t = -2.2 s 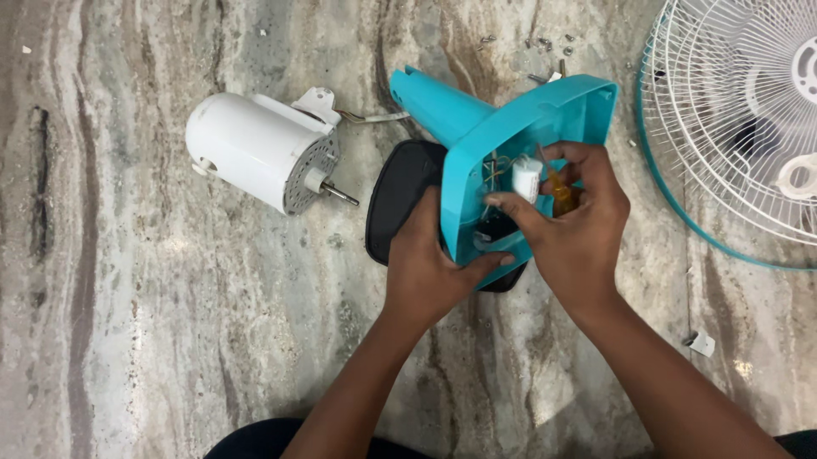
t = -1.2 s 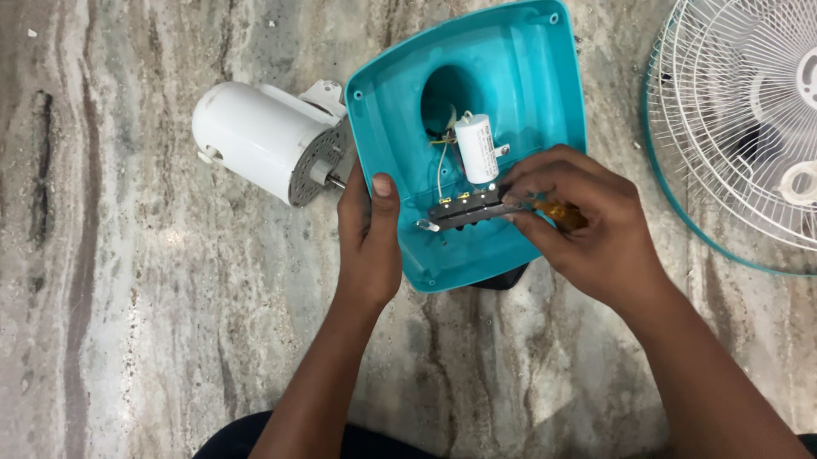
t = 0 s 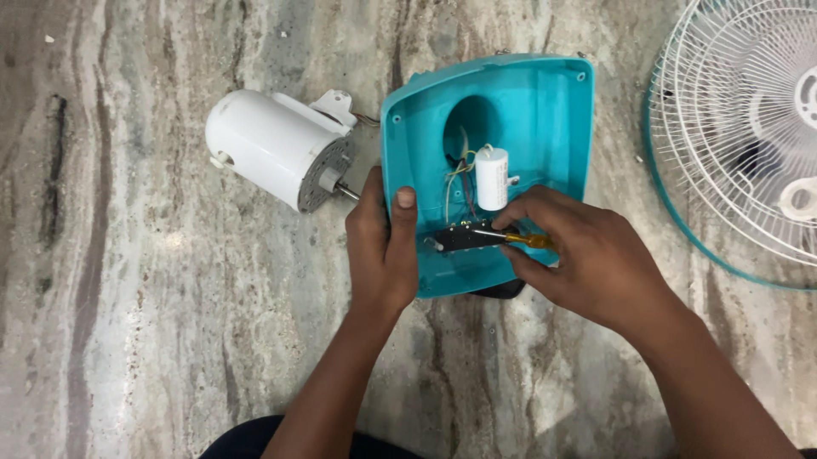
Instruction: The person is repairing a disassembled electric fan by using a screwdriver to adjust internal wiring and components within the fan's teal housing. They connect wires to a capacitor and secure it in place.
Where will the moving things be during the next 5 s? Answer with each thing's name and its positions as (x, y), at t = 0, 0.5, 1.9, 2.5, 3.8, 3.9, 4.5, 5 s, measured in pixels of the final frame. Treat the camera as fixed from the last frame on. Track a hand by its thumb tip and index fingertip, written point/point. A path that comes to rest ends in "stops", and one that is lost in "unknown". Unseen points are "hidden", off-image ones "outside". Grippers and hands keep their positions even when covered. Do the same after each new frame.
teal fan base housing: (485, 173) (491, 178) (469, 154) (484, 114) (491, 163) (489, 163) (487, 163) (449, 106)
yellow-handled screwdriver: (523, 238) (528, 246) (527, 225) hidden (568, 205) (565, 205) (582, 189) (600, 172)
black push-button switch block: (470, 237) (480, 249) (483, 232) (494, 189) (488, 223) (485, 221) (484, 216) (481, 189)
left hand: (404, 185)/(413, 179) (415, 188)/(416, 190) (386, 187)/(395, 158) (471, 235)/(414, 144) (470, 228)/(441, 186) (469, 228)/(442, 189) (468, 220)/(442, 189) (459, 210)/(430, 162)
right hand: (508, 258)/(511, 228) (504, 273)/(496, 228) (498, 249)/(501, 209) (548, 185)/(550, 185) (512, 225)/(515, 202) (510, 222)/(515, 200) (507, 216)/(516, 198) (542, 196)/(546, 179)

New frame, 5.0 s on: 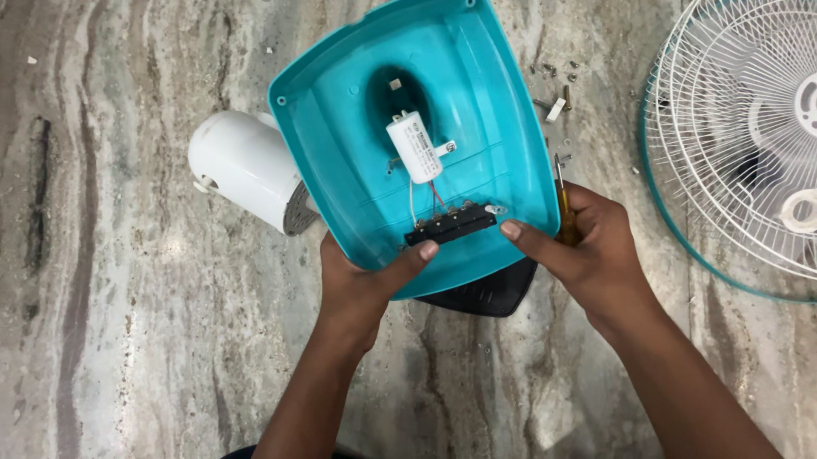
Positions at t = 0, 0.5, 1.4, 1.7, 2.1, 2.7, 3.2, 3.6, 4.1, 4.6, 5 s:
teal fan base housing: (416, 147) (422, 146) (377, 130) (394, 129) (393, 122) (387, 116) (391, 116) (397, 119) (399, 120) (404, 118) (414, 127)
yellow-handled screwdriver: (564, 207) (563, 198) (593, 186) (570, 130) (553, 123) (644, 86) (591, 149) (586, 151) (581, 153) (628, 206) (546, 261)
black push-button switch block: (451, 226) (456, 226) (414, 205) (424, 201) (424, 194) (422, 190) (425, 189) (429, 191) (429, 192) (442, 193) (460, 205)
small metal screw: hidden hidden hidden hidden hidden hidden hidden hidden hidden (565, 174) (484, 223)
left hand: (428, 248)/(400, 200) (430, 254)/(408, 211) (382, 232)/(350, 181) (393, 225)/(370, 178) (395, 224)/(369, 172) (392, 219)/(366, 168) (398, 218)/(369, 167) (398, 219)/(369, 164) (400, 221)/(367, 163) (420, 228)/(387, 178) (429, 250)/(397, 197)
right hand: (510, 231)/(515, 213) (511, 212)/(517, 213) (578, 203)/(585, 178) (552, 147)/(563, 130) (546, 140)/(554, 136) (618, 98)/(616, 95) (588, 160)/(579, 142) (584, 164)/(580, 146) (576, 166)/(574, 151) (573, 189)/(577, 180) (495, 247)/(491, 232)

